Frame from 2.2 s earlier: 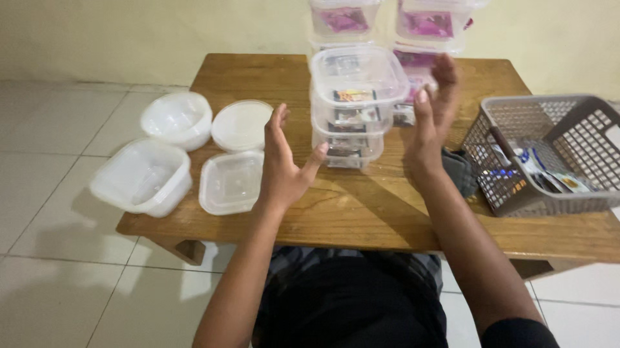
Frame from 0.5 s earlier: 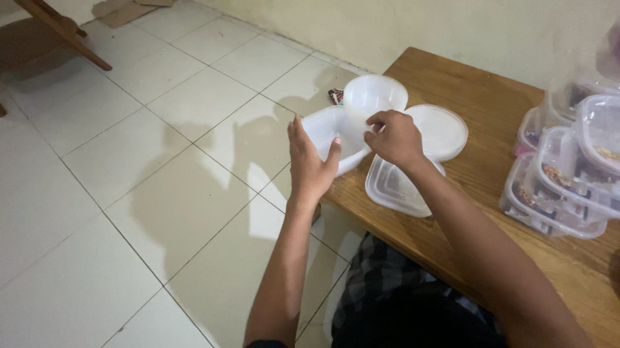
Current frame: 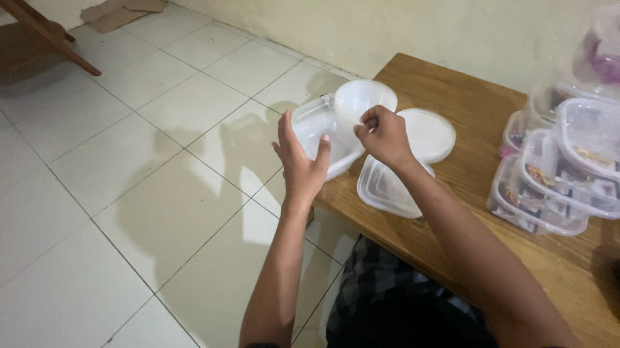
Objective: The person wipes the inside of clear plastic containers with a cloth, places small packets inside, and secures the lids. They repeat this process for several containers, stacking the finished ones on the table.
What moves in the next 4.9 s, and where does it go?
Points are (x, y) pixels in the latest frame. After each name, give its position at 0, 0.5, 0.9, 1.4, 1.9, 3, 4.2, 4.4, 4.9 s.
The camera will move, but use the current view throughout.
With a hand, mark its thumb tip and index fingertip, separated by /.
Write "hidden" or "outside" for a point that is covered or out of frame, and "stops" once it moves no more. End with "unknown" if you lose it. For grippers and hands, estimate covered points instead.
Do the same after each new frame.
clear square plastic container: (325, 137) (353, 115) (426, 154) (551, 232) (547, 235) (502, 221) (500, 203) (507, 203) (535, 213)
dark grey and yellow cloth: (615, 273) (615, 273) (615, 273) (615, 273) outside outside stops
stack of lidded containers with black packets: (560, 172) (560, 172) (560, 172) (560, 172) (560, 172) (532, 138) (558, 128) (564, 127) (564, 127)
left hand: (328, 139)/(286, 112) (344, 133)/(300, 98) (399, 167)/(387, 126) (499, 228)/(505, 186) (498, 220)/(511, 183) (461, 211)/(468, 182) (460, 190)/(470, 169) (467, 189)/(478, 167) (497, 193)/(507, 170)
right hand: (357, 127)/(364, 121) (389, 115)/(398, 112) (460, 164)/(474, 159) outside outside (522, 207)/(532, 181) (547, 192)/(565, 169) (551, 188)/(569, 163) (613, 194)/(619, 185)

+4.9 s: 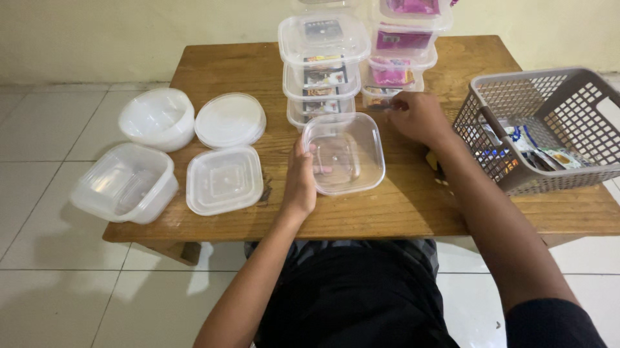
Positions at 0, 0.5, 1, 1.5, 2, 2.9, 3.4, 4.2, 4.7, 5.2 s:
clear square plastic container: (343, 154) (354, 156) (374, 147) (368, 145) (378, 142) (369, 144) stops
dark grey and yellow cloth: (436, 164) (436, 164) (439, 133) (419, 117) (367, 147) (354, 140) (363, 135) (365, 156) (366, 167) (365, 165)
stack of lidded containers with pink packets: (401, 44) (402, 38) (400, 31) stops
left hand: (307, 151)/(310, 127) (318, 150)/(321, 128) (345, 143)/(342, 118) (343, 142)/(340, 114) (344, 145)/(339, 114) (342, 146)/(339, 115) (340, 147)/(332, 114) stops
right hand: (389, 113)/(391, 103) (382, 111)/(389, 96) (424, 151)/(428, 120) (386, 145)/(390, 116) (358, 172)/(356, 134) (371, 159)/(356, 138) (371, 149)/(355, 136) (360, 158)/(347, 136) (360, 173)/(355, 161) (381, 168)/(359, 158)

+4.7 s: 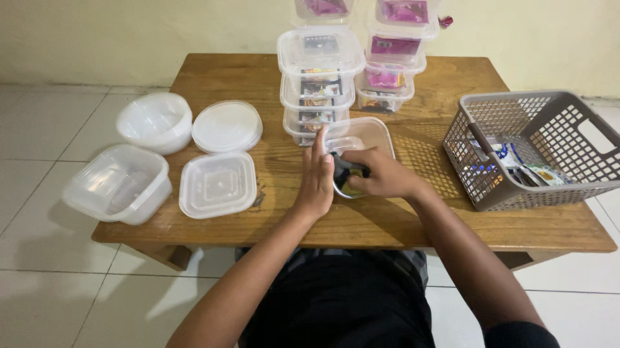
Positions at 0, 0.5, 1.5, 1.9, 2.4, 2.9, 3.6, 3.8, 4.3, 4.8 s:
clear square plastic container: (358, 155) (358, 156) (364, 154) (368, 159) (370, 153) stops
dark grey and yellow cloth: (346, 170) (347, 169) (354, 159) (416, 133) (434, 138) (508, 133) (612, 105) (600, 115) (615, 110) (553, 73)
small brown and yellow packet: hidden hidden hidden hidden hidden hidden (536, 175) (528, 176) (535, 166) (478, 105)
left hand: (327, 155)/(322, 127) (328, 157)/(325, 127) (338, 161)/(334, 127) (342, 158)/(333, 128) (361, 149)/(339, 127) (429, 136)/(424, 101) (536, 170)/(531, 158) (529, 180)/(518, 167) (542, 156)/(536, 146) (472, 80)/(465, 85)
right hand: (349, 181)/(345, 169) (370, 178)/(349, 167) (354, 158)/(343, 154) (423, 143)/(420, 128) (436, 151)/(442, 123) (511, 152)/(516, 126) outside (610, 122)/(611, 119) outside (554, 96)/(585, 47)

